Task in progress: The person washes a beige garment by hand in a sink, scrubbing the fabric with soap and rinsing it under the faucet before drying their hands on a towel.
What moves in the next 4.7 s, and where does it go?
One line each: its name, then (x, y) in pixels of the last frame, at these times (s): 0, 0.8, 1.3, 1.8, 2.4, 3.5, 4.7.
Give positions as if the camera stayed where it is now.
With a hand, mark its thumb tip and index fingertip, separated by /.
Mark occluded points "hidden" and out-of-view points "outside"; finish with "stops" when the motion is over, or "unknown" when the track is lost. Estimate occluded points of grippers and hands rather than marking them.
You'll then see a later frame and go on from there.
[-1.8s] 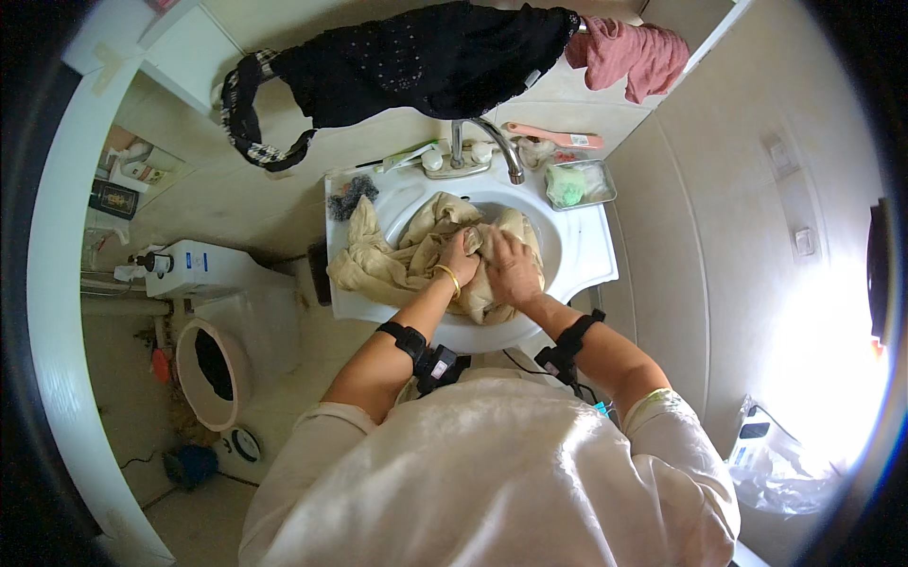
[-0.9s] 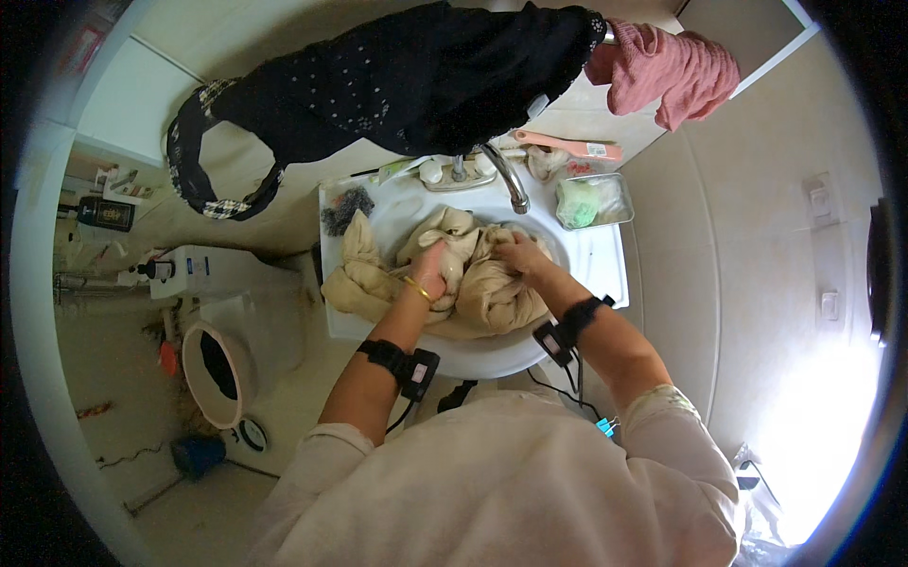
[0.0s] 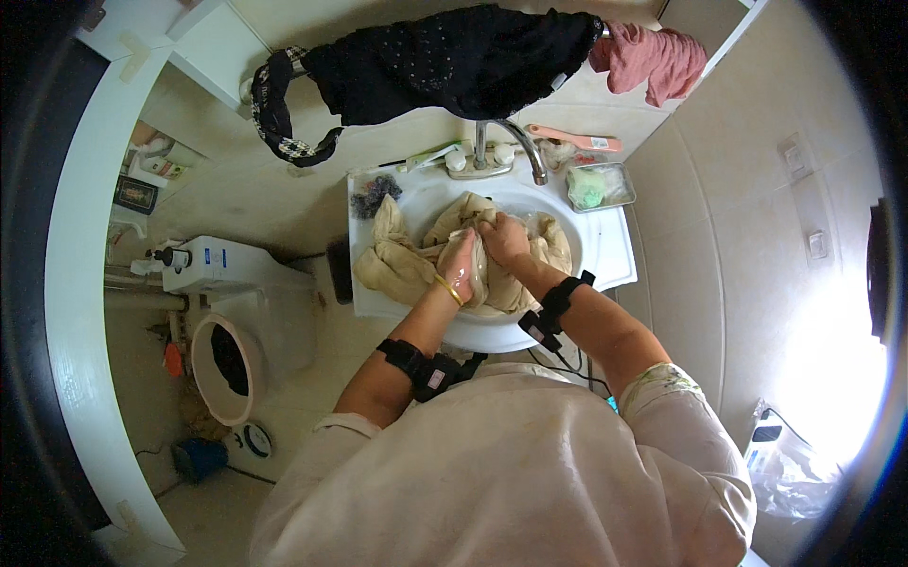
left hand: (463, 228)/(471, 236) (467, 232)/(482, 237) (470, 223)/(485, 229) (509, 253)/(492, 232) (497, 254)/(476, 227) (456, 231)/(485, 234) (363, 245)/(338, 238)
right hand: (481, 225)/(491, 219) (476, 228)/(491, 225) (500, 212)/(510, 209) (519, 273)/(531, 235) (497, 254)/(501, 241) (461, 268)/(466, 239) (525, 250)/(535, 243)

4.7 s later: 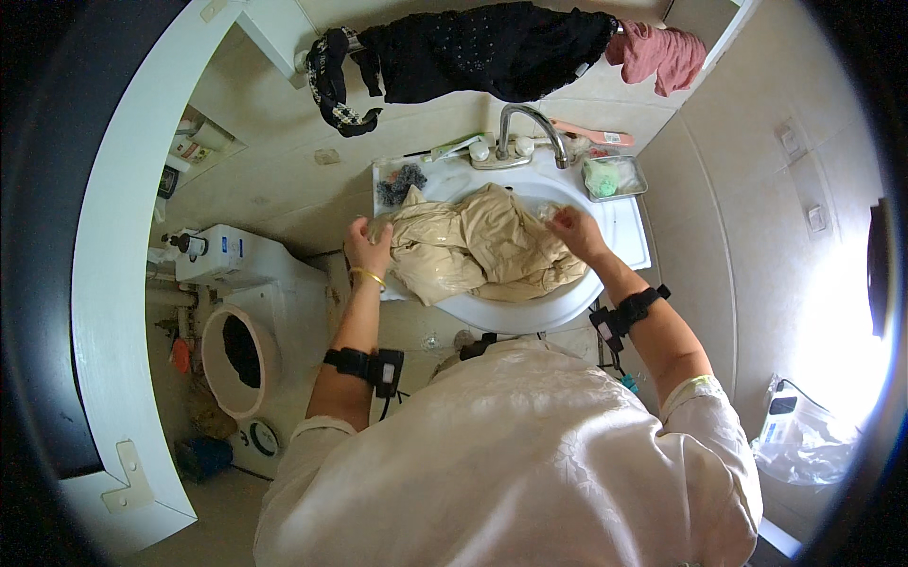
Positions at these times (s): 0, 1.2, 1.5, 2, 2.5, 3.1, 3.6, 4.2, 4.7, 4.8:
beige garment: (475, 247) (488, 240) (488, 228) (504, 246) (510, 252) (511, 252) (513, 244) (484, 246) (473, 248) (469, 252)
left hand: (389, 227)/(364, 221) (427, 203)/(452, 201) (453, 213)/(464, 205) (467, 258)/(445, 232) (411, 256)/(397, 259) (436, 242)/(442, 220) (487, 234)/(486, 231) (527, 244)/(524, 231) (518, 249)/(515, 244) (513, 252)/(512, 245)
right hand: (546, 235)/(556, 229) (539, 263)/(545, 243) (497, 244)/(505, 222) (563, 196)/(556, 204) (585, 208)/(587, 202) (587, 212)/(574, 207) (567, 231)/(588, 203) (537, 242)/(547, 224) (523, 235)/(532, 221) (520, 235)/(527, 223)

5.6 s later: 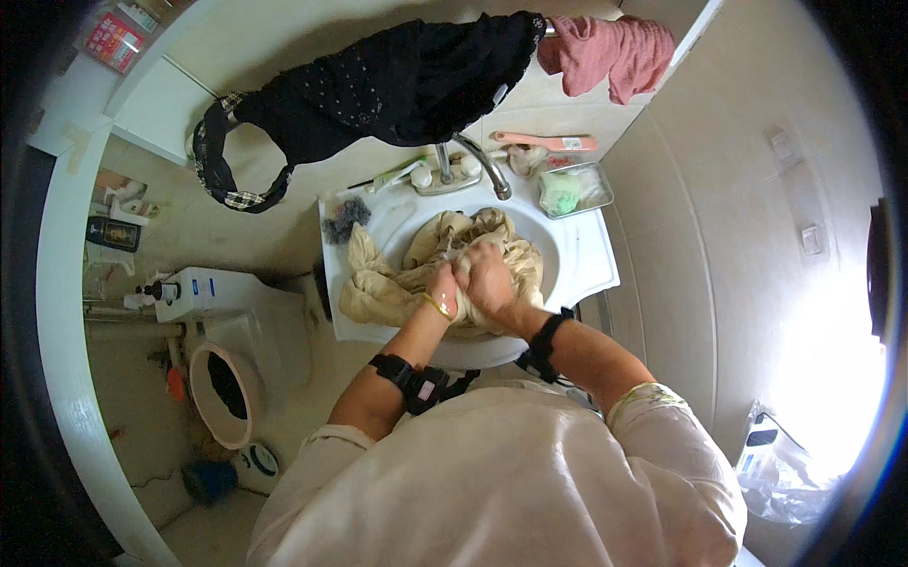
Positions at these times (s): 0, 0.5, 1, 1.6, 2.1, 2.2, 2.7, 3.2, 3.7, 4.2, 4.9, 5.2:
beige garment: (440, 265) (445, 268) (464, 286) (464, 287) (462, 284) (446, 287) (442, 288) (453, 284) (447, 281) (447, 286) (451, 283) (449, 272)
left hand: (457, 252)/(478, 254) (456, 252)/(484, 254) (439, 298)/(451, 298) (421, 290)/(444, 279) (409, 282)/(427, 259) (413, 283)/(432, 262) (416, 305)/(436, 295) (408, 276)/(430, 263) (435, 254)/(453, 250) (425, 250)/(453, 249) (450, 254)/(472, 251) (418, 253)/(445, 245)
right hand: (473, 253)/(476, 249) (469, 240)/(477, 235) (585, 196)/(583, 188) (579, 185)/(577, 181) (494, 263)/(490, 260) (456, 281)/(456, 275) (435, 272)/(439, 267) (478, 240)/(479, 234) (450, 250)/(459, 228) (445, 274)/(450, 261) (462, 229)/(468, 233) (428, 277)/(437, 271)

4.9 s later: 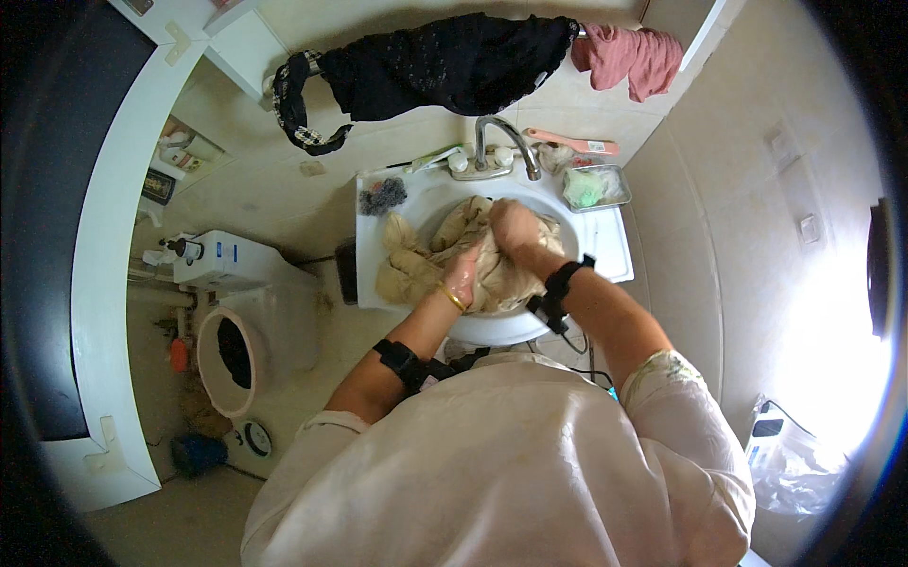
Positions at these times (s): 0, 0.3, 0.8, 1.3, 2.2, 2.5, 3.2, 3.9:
left hand: (482, 232)/(502, 233) (452, 228)/(478, 224) (462, 235)/(488, 229) (457, 231)/(475, 224) (419, 236)/(421, 230) (398, 217)/(404, 209) (433, 276)/(435, 251) (438, 254)/(458, 245)
right hand: (495, 210)/(500, 217) (461, 247)/(469, 244) (476, 220)/(486, 214) (490, 271)/(494, 251) (512, 271)/(514, 262) (523, 264)/(524, 251) (521, 213)/(513, 216) (518, 209)/(503, 215)

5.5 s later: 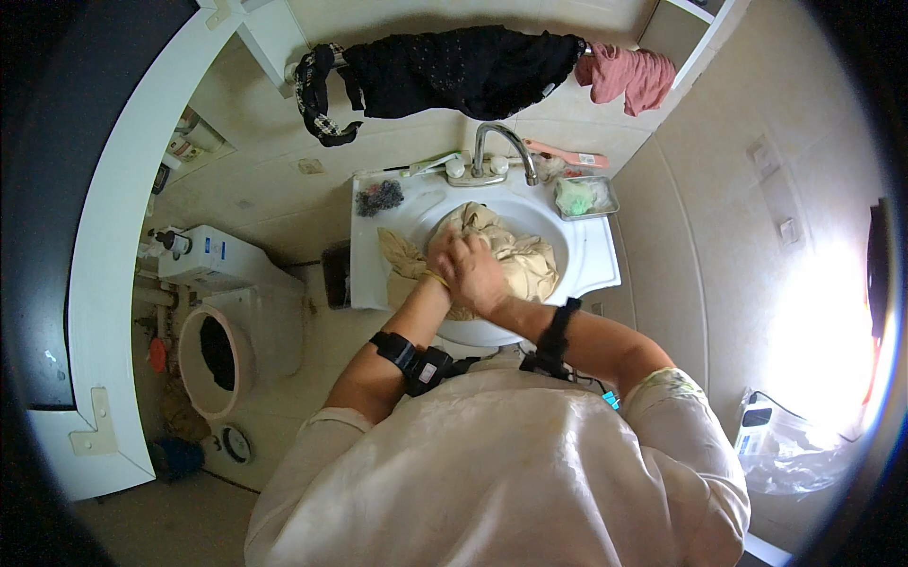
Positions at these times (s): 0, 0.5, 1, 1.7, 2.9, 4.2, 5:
left hand: (482, 262)/(478, 238) (447, 236)/(474, 233) (457, 241)/(473, 241) (439, 236)/(463, 230) (435, 222)/(471, 227) (447, 265)/(448, 249) (436, 241)/(456, 239)
right hand: (450, 250)/(464, 233) (460, 234)/(469, 230) (462, 226)/(472, 226) (434, 275)/(441, 259) (482, 201)/(487, 212) (530, 212)/(529, 211) (442, 255)/(448, 247)

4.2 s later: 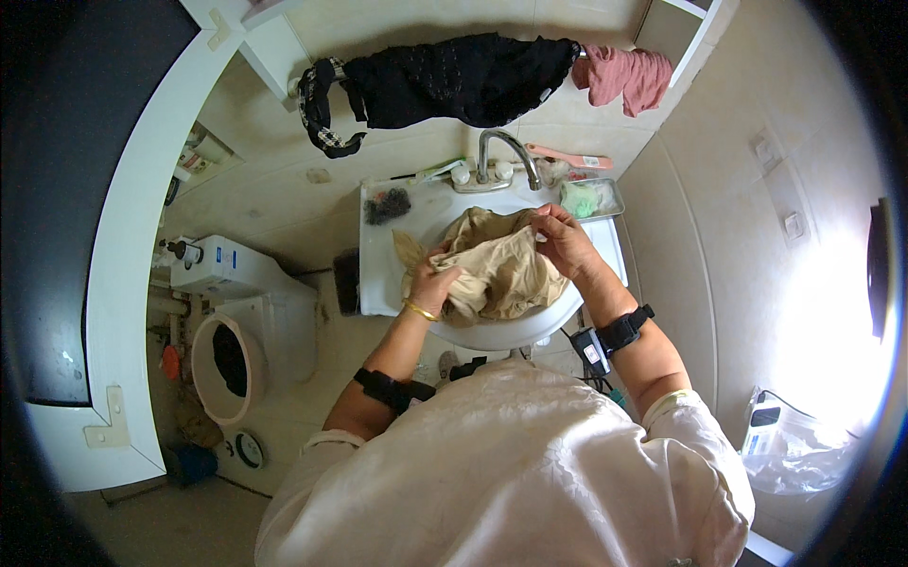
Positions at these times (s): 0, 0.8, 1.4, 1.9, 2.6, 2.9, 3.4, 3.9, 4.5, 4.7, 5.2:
beige garment: (490, 265) (489, 264) (477, 274) (485, 275) (470, 267) (466, 273) (485, 279) (486, 275) (487, 273) (494, 262) (482, 265)
left hand: (456, 271)/(458, 255) (446, 248)/(465, 246) (473, 249)/(486, 252) (471, 230)/(481, 235) (507, 270)/(507, 243) (498, 267)/(503, 253) (501, 259)/(494, 260) (477, 243)/(488, 245) (492, 242)/(506, 248) (466, 236)/(493, 241) (464, 240)/(490, 241)
right hand: (536, 218)/(535, 217) (451, 261)/(457, 253) (477, 246)/(484, 247) (495, 227)/(502, 228) (515, 267)/(530, 243) (508, 263)/(520, 247) (508, 244)/(509, 244) (490, 244)/(492, 239) (501, 236)/(505, 243) (469, 268)/(473, 262) (461, 260)/(468, 252)

